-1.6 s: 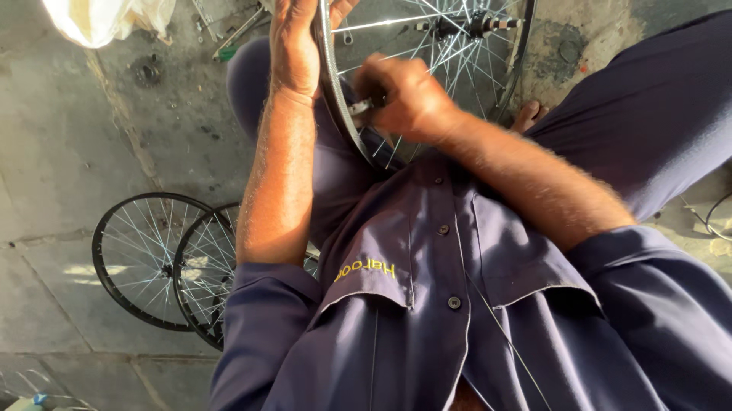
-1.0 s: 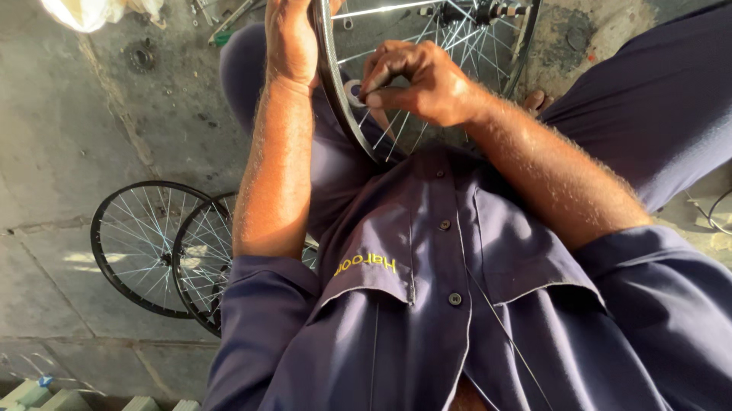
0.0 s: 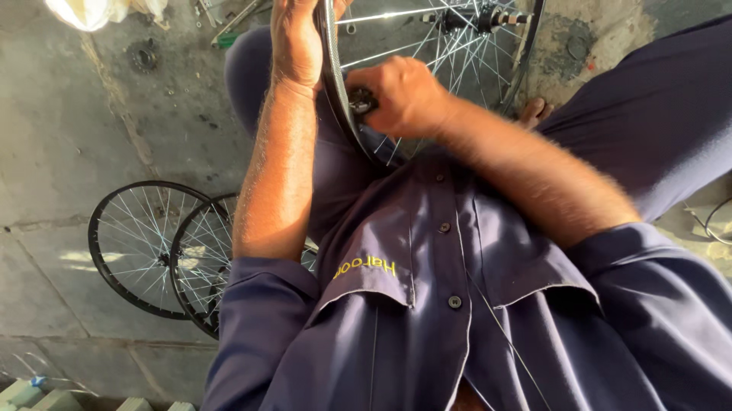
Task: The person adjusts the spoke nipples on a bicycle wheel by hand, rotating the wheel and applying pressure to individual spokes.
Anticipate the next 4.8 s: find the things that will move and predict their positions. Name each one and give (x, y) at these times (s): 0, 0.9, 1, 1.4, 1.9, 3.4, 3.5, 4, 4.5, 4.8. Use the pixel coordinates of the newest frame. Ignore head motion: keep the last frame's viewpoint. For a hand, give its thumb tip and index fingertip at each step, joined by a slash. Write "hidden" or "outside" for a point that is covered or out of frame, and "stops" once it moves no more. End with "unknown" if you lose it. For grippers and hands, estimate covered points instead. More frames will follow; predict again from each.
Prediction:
black-rimmed spoked bicycle wheel: (446, 23) (441, 19) (442, 17) (441, 20) (443, 13) (447, 0) (446, 5) (444, 7) (437, 10) (434, 18)
small round metal spoke wrench: (361, 100) (359, 96) (360, 93) (358, 94) (359, 86) (369, 61) (355, 77) (358, 88) (354, 82) (358, 94)
right hand: (370, 105)/(352, 75) (372, 106)/(352, 74) (364, 117)/(351, 83) (372, 116)/(363, 74) (363, 112)/(345, 86) (369, 84)/(370, 55) (350, 89)/(346, 70) (360, 113)/(350, 81) (359, 104)/(347, 76) (358, 110)/(353, 83)

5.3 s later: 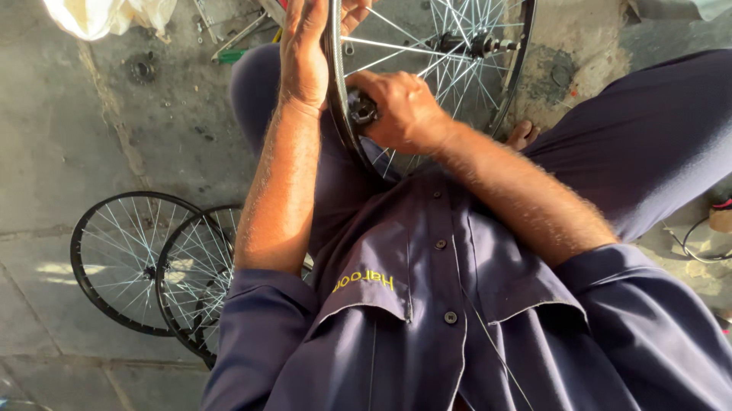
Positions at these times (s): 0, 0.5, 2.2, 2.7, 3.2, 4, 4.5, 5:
small round metal spoke wrench: (363, 110) (363, 111) (364, 106) (363, 103) (363, 100) (363, 100) (368, 102) (371, 137)
right hand: (370, 124)/(354, 85) (363, 126)/(359, 101) (374, 116)/(372, 78) (368, 122)/(355, 90) (369, 121)/(368, 93) (370, 121)/(363, 90) (379, 117)/(354, 92) (371, 140)/(364, 126)

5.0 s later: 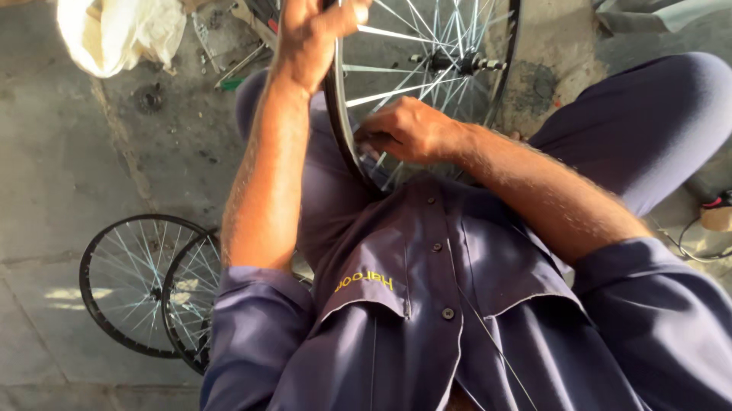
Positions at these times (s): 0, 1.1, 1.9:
small round metal spoke wrench: (368, 146) (364, 129) (371, 122)
left hand: (359, 4)/outside (332, 37)/(337, 37) unknown
right hand: (368, 149)/(362, 136) (365, 148)/(356, 122) (370, 146)/(356, 117)

